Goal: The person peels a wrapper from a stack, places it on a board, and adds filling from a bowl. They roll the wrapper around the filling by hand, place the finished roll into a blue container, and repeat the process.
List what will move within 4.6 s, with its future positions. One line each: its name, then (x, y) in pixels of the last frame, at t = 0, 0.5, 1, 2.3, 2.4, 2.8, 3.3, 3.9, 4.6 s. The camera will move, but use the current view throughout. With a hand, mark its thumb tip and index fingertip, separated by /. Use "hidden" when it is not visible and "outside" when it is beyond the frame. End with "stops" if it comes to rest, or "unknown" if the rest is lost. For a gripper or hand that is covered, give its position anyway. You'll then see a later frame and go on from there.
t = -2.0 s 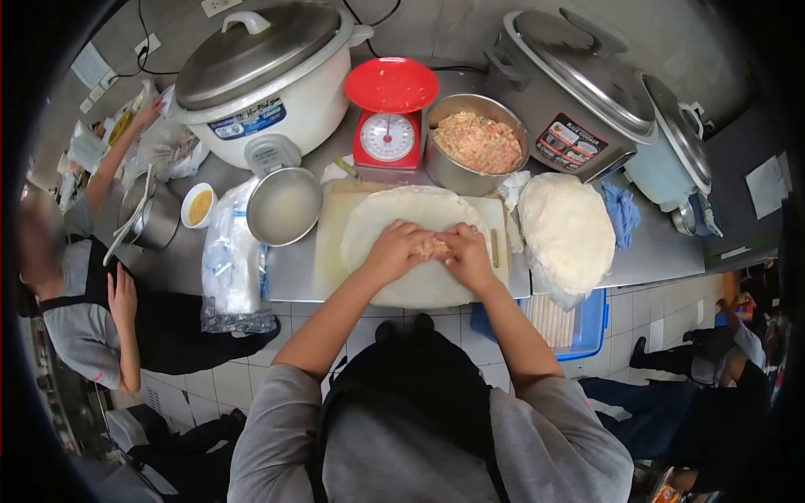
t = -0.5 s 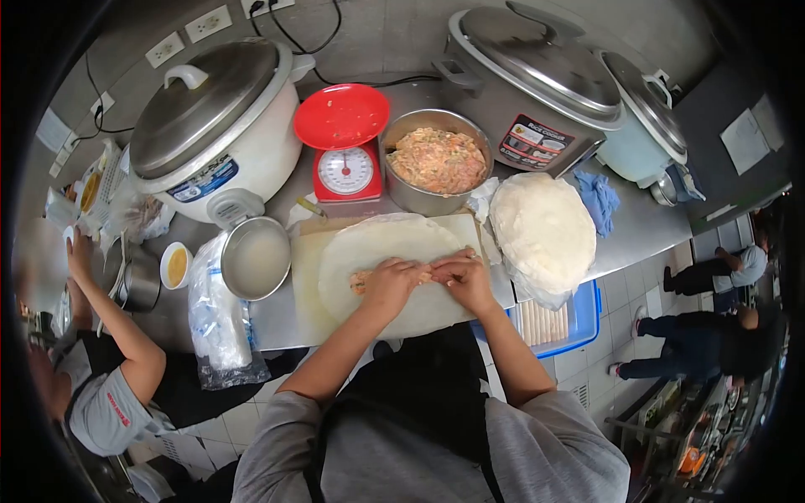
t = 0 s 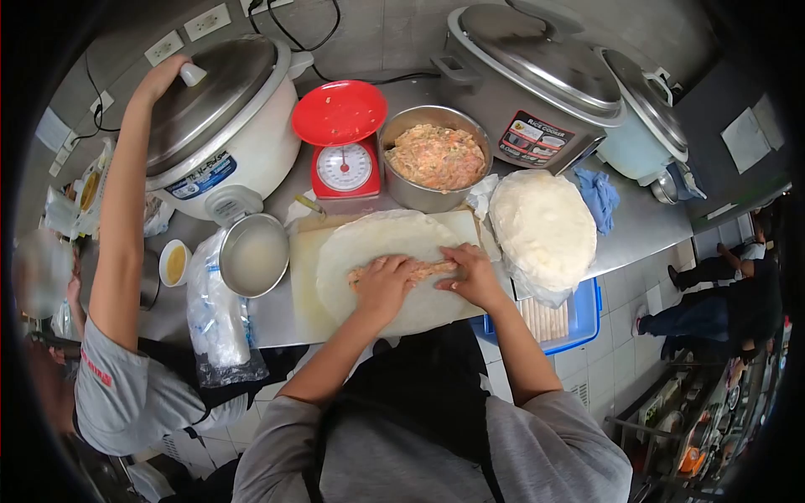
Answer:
portion of minced meat filling: (414, 269) (405, 273) (394, 275) (413, 272) (414, 271) (405, 272) (400, 273) (401, 275) (390, 276)
left hand: (411, 279)/(416, 259) (367, 293)/(370, 269) (351, 289)/(352, 271) (421, 280)/(424, 263) (391, 285)/(394, 267) (355, 296)/(356, 270) (338, 295)/(339, 277) (369, 291)/(372, 275) (430, 285)/(439, 259)
right hand: (443, 277)/(442, 258) (447, 275)/(445, 259) (368, 293)/(360, 285) (455, 274)/(454, 260) (453, 276)/(452, 260) (450, 279)/(449, 260) (454, 280)/(454, 261) (431, 279)/(431, 268) (461, 285)/(462, 262)

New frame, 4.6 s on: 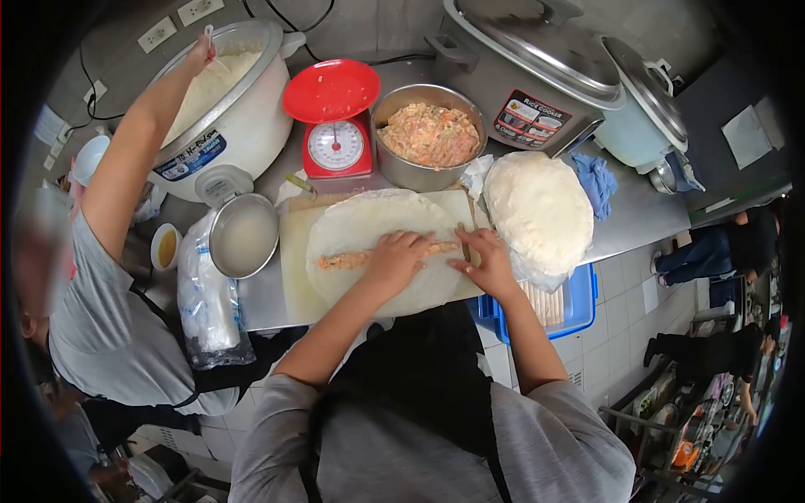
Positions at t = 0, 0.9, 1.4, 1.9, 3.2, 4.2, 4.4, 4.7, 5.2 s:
thin round wrapper (spring roll): (384, 251) (383, 228) (384, 235) (383, 235) (382, 238) (385, 245) (384, 244) (386, 242) (388, 233)
left hand: (422, 266)/(431, 238) (388, 271)/(391, 246) (383, 271)/(387, 253) (347, 279)/(345, 260) (368, 282)/(368, 260) (343, 286)/(343, 266) (350, 287)/(347, 266) (384, 283)/(378, 264) (348, 261)/(349, 237)
right hand: (454, 266)/(455, 241) (432, 220)/(426, 211) (406, 265)/(399, 255) (364, 272)/(356, 258) (395, 277)/(387, 259) (432, 280)/(429, 258) (427, 275)/(423, 255) (398, 281)/(396, 260) (437, 242)/(435, 223)

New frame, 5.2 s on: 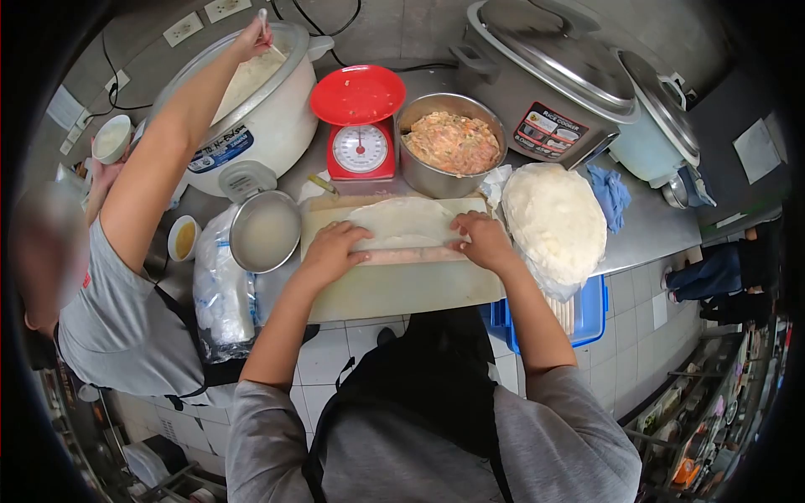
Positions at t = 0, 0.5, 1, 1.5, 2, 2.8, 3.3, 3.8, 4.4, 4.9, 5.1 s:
thin round wrapper (spring roll): (406, 238) (400, 233) (399, 218) (415, 269) (410, 265) (401, 269) (406, 267) (414, 266) (419, 270) (405, 234) (395, 225)
left hand: (368, 261)/(370, 238) (399, 263)/(393, 221) (388, 244)/(393, 215) (393, 291)/(400, 277) (396, 282)/(402, 262) (389, 284)/(385, 265) (383, 283)/(380, 264) (380, 285)/(374, 265) (408, 284)/(409, 268) (395, 207)/(394, 201) (377, 193)/(373, 187)
right hand: (455, 247)/(454, 228) (414, 261)/(416, 222) (419, 250)/(412, 216) (442, 283)/(436, 271) (435, 274)/(429, 265) (370, 214)/(356, 210) (424, 275)/(438, 245) (375, 277)/(376, 249) (448, 272)/(456, 250) (414, 250)/(409, 226) (404, 238)/(399, 217)

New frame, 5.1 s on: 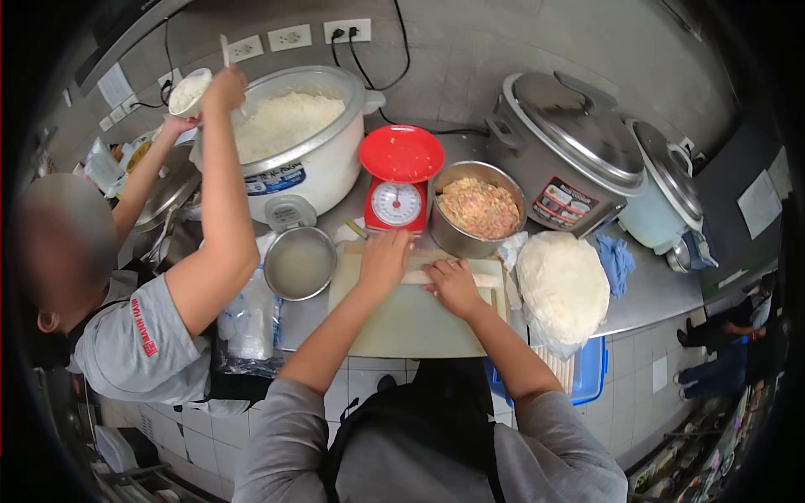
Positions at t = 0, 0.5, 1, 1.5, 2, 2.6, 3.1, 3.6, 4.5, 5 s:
thin round wrapper (spring roll): (421, 277) (408, 311) (436, 311) (444, 315) (458, 325) (452, 311) (409, 283) (443, 294) (438, 310) (453, 321)
left hand: (410, 246)/(407, 240) (412, 293)/(397, 296) (470, 317)/(444, 311) (476, 333)/(451, 326) (491, 347)/(467, 341) (482, 323)/(470, 318) (416, 233)/(411, 254) (441, 330)/(442, 311) (468, 316)/(449, 318) (479, 336)/(466, 330)
right hand: (427, 290)/(425, 270) (417, 324)/(418, 309) (450, 365)/(444, 317) (509, 335)/(459, 313) (541, 317)/(468, 314) (474, 353)/(461, 319) (420, 306)/(421, 277) (476, 293)/(471, 263) (487, 326)/(456, 307) (496, 324)/(466, 318)

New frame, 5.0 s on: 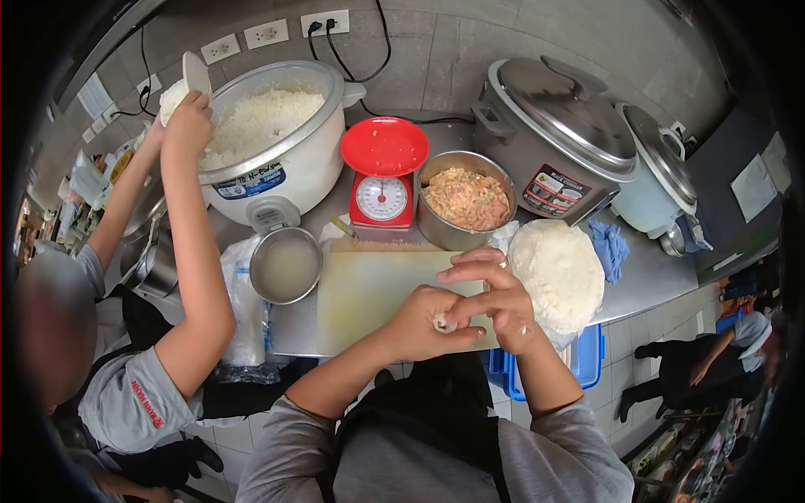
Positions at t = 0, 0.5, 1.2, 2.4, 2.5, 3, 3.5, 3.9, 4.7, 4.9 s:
thin round wrapper (spring roll): (444, 322) (419, 309) (398, 297) (631, 347) (611, 349) hidden hidden hidden hidden hidden
left hand: (472, 336)/(459, 330) (471, 303)/(456, 299) (360, 295)/(357, 286) (350, 287)/(336, 271) (351, 288)/(335, 272) (340, 285)/(320, 274) (326, 285)/(306, 277) stops
right hand: (489, 328)/(457, 320) (437, 338)/(438, 307) (438, 320)/(431, 305) (623, 348)/(631, 341) (605, 353)/(612, 347) (566, 349)/(566, 346) (570, 353)/(569, 342) (565, 329)/(565, 321) (564, 358)/(569, 344) (561, 343)/(565, 331)

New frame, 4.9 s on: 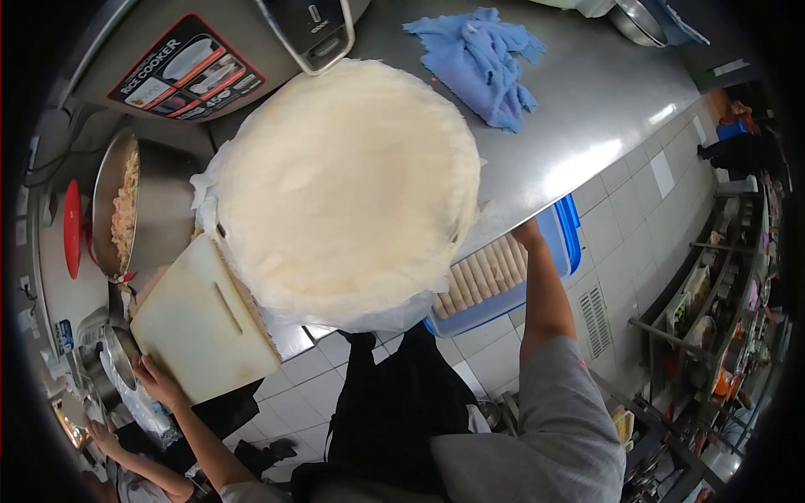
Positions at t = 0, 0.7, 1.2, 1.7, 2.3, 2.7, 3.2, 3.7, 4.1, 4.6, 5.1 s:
thin round wrapper: (347, 189) (347, 189) (347, 189) (347, 189) (341, 181) (374, 64) (182, 396) (194, 356) (193, 339) (166, 356) (163, 358)
left hand: (142, 359)/(137, 353) (147, 357)/(140, 354) (155, 363)/(141, 359) (160, 415)/(150, 411) (160, 406)/(150, 401) (153, 394)/(144, 388) (155, 408)/(131, 355) (143, 365)/(128, 352) (149, 370)/(137, 356) (139, 378)/(128, 366) (106, 263)/(108, 240)
right hand: (503, 219)/(505, 198) (521, 248)/(531, 222) (315, 279)/(301, 256) (177, 323)/(152, 308) (281, 257)/(289, 231) (301, 14)/outside (101, 383)/(101, 369) (189, 353)/(169, 317) (199, 316)/(185, 286) (128, 309)/(112, 299) (176, 187)/(189, 173)

